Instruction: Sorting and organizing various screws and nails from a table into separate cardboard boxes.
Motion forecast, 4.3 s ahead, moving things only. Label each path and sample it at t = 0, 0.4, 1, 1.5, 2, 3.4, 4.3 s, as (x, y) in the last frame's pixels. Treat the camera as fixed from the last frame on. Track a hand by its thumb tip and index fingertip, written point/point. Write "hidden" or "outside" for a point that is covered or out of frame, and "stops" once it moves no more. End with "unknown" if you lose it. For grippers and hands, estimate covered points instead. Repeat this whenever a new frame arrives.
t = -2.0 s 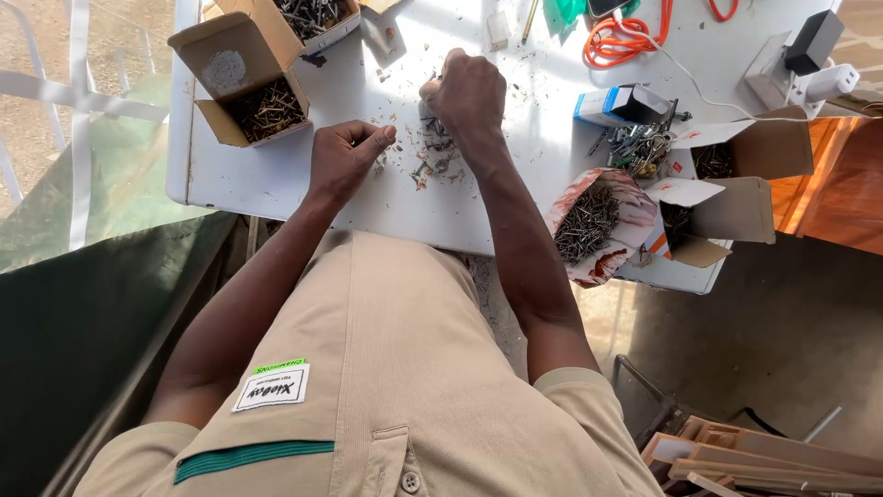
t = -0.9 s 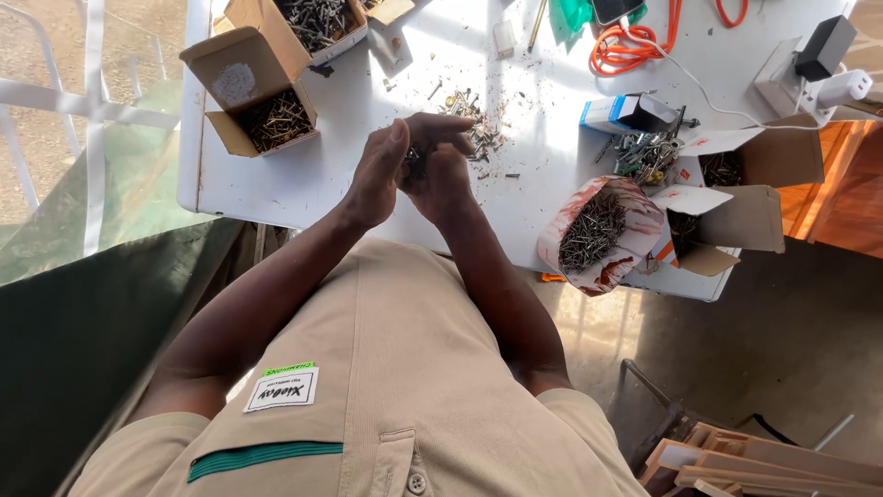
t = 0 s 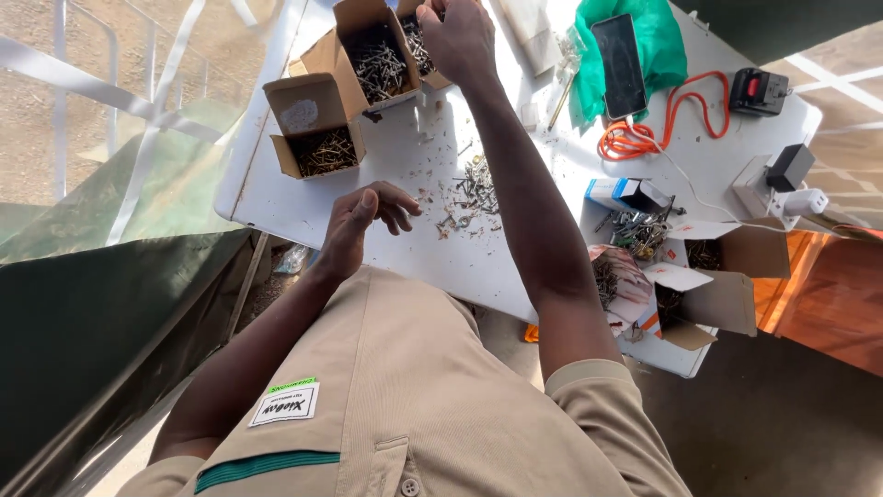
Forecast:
small metal fittings: hidden hidden (410, 206) (404, 200) (398, 194) (396, 194) (431, 210)
left hand: (373, 194)/(413, 209) (407, 208)/(405, 208) (408, 214)/(411, 203) (421, 212)/(415, 208) (403, 199)/(411, 186) (386, 187)/(402, 178) (425, 203)/(438, 189)
right hand: (423, 9)/(441, 28) (446, 37)/(441, 52) (456, 220)/(454, 217) (489, 204)/(488, 205) (462, 208)/(464, 210) (430, 195)/(432, 189) (453, 206)/(454, 203)

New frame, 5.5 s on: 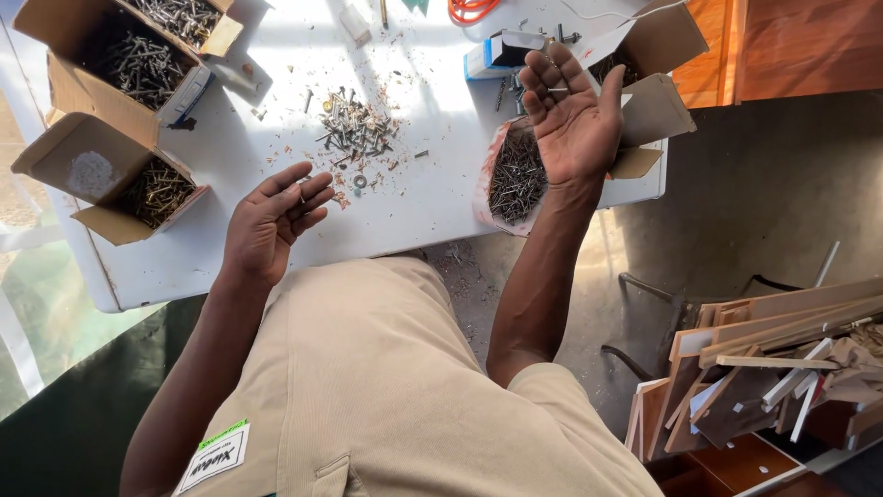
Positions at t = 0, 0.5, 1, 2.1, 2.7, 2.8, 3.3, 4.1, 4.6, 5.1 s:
small metal fittings: (302, 199) (398, 152) (560, 82) hidden hidden hidden hidden hidden hidden hidden
left hand: (297, 189)/(308, 167) (363, 169)/(352, 127) (289, 183)/(285, 177) (290, 185)/(290, 181) (358, 178)/(349, 162) (352, 171)/(346, 163) (323, 171)/(315, 162) (331, 174)/(329, 173) (313, 119)/(309, 114) (321, 123)/(313, 121)
right hand: (623, 73)/(551, 49) (400, 120)/(388, 146) (550, 88)/(557, 76) (366, 156)/(359, 148) (366, 156)/(366, 146) (367, 153)/(366, 143) (361, 151)/(351, 147) (368, 100)/(374, 87) (343, 122)/(348, 115) (385, 122)/(379, 123)

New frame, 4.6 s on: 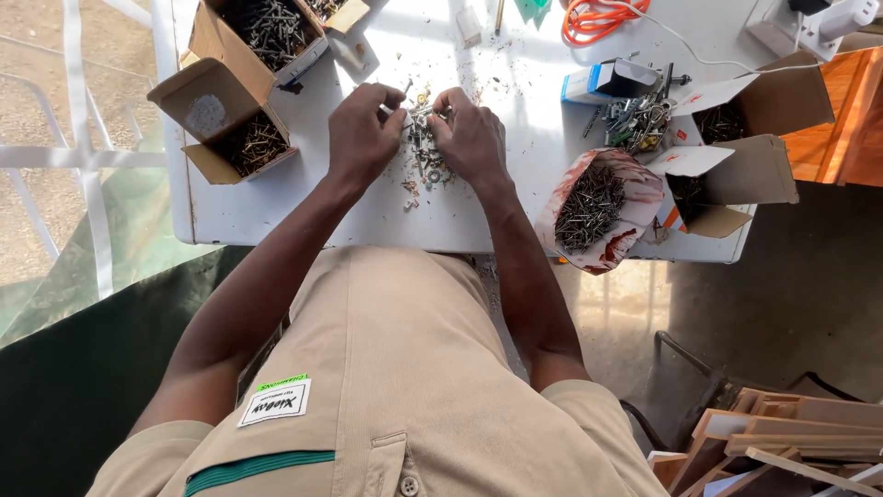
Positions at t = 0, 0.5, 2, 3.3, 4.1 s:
left hand: (403, 112)/(401, 106) (407, 117)/(401, 114) (395, 123)/(392, 125) (413, 81)/(422, 78) (422, 137)/(417, 129)
right hand: (429, 120)/(436, 115) (471, 128)/(463, 128) (452, 155)/(455, 156) (448, 114)/(454, 111) (449, 153)/(456, 159)

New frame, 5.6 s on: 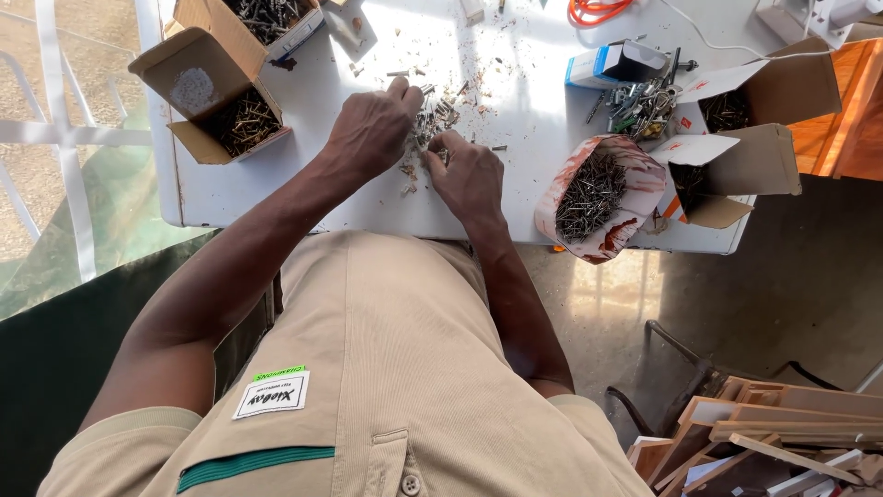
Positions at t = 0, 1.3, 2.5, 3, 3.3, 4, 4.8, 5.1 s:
left hand: (394, 104)/(397, 119) (399, 116)/(391, 122) (396, 103)/(385, 104) (386, 101)/(381, 95) (391, 101)/(400, 76) (388, 120)/(396, 118) (387, 99)/(389, 99) (374, 87)/(375, 103)
right hand: (423, 155)/(433, 155) (413, 113)/(419, 120) (427, 128)/(437, 135) (427, 120)/(430, 117) (423, 112)/(423, 115) (460, 103)/(467, 118) (437, 109)/(445, 101) (437, 104)/(443, 109)

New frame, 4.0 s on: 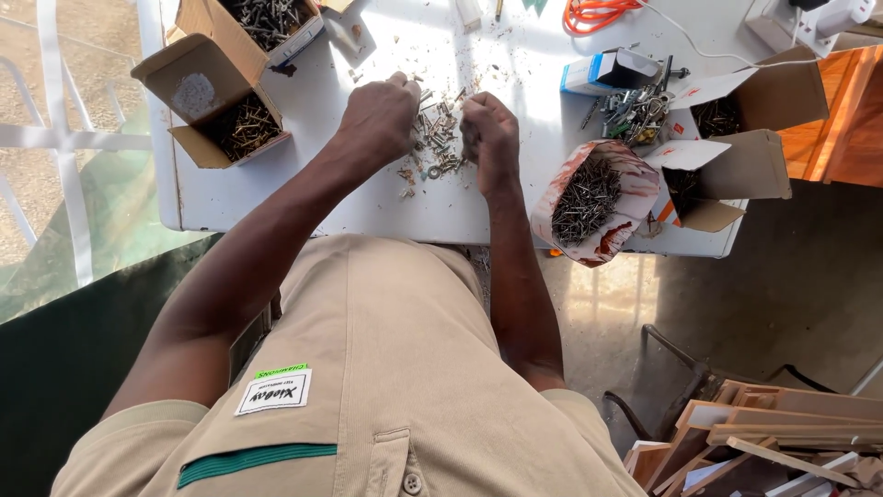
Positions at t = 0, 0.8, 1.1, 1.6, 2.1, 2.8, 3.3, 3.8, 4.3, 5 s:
bunch of short dark screws: hidden hidden hidden (503, 142) hidden hidden (482, 180) (463, 172) (430, 175) (427, 169)
left hand: (391, 124)/(399, 122) (392, 103)/(393, 104) (379, 91)/(380, 107) (421, 85)/(418, 81) (398, 58)/(389, 68) (412, 153)/(416, 143) (418, 161)/(420, 156) (406, 130)/(401, 137) (433, 126)/(472, 149) (417, 166)/(412, 163)
right hand: (463, 108)/(470, 122) (440, 114)/(448, 106) (440, 108)/(446, 114) (512, 120)/(501, 134) (454, 169)/(462, 166) (457, 172)/(457, 176) (491, 171)/(479, 171) (490, 140)/(445, 141) (446, 144)/(417, 137) (465, 130)/(404, 113)

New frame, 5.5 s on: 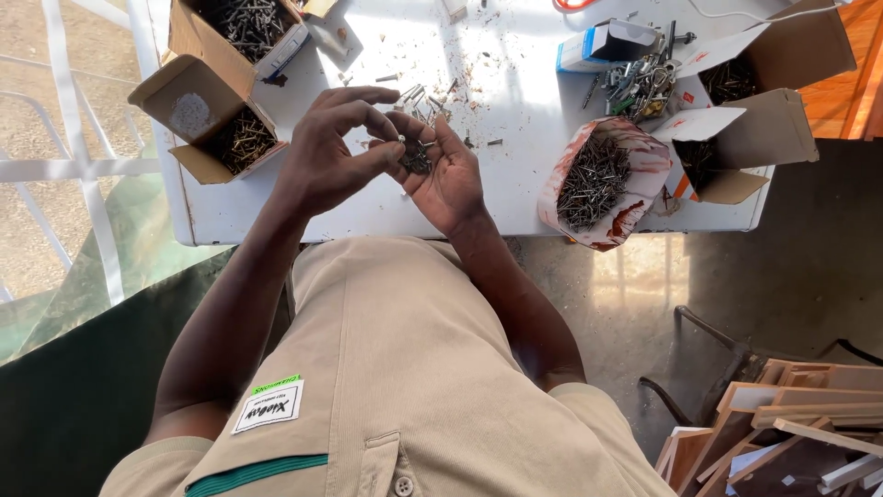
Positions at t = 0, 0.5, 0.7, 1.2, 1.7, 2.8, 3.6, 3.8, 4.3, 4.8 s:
left hand: (394, 147)/(391, 144) (423, 140)/(417, 128) (406, 130)/(403, 121) (372, 130)/(372, 126) (380, 148)/(380, 144) (354, 172)/(356, 176) (333, 73)/(325, 62) (338, 81)/(330, 66) (347, 78)/(338, 67) (347, 79)/(342, 68)
right hand: (442, 116)/(391, 116) (438, 134)/(422, 144) (604, 97)/(591, 109) (691, 69)/(666, 72) (538, 45)/(505, 27) outside outside outside outside outside

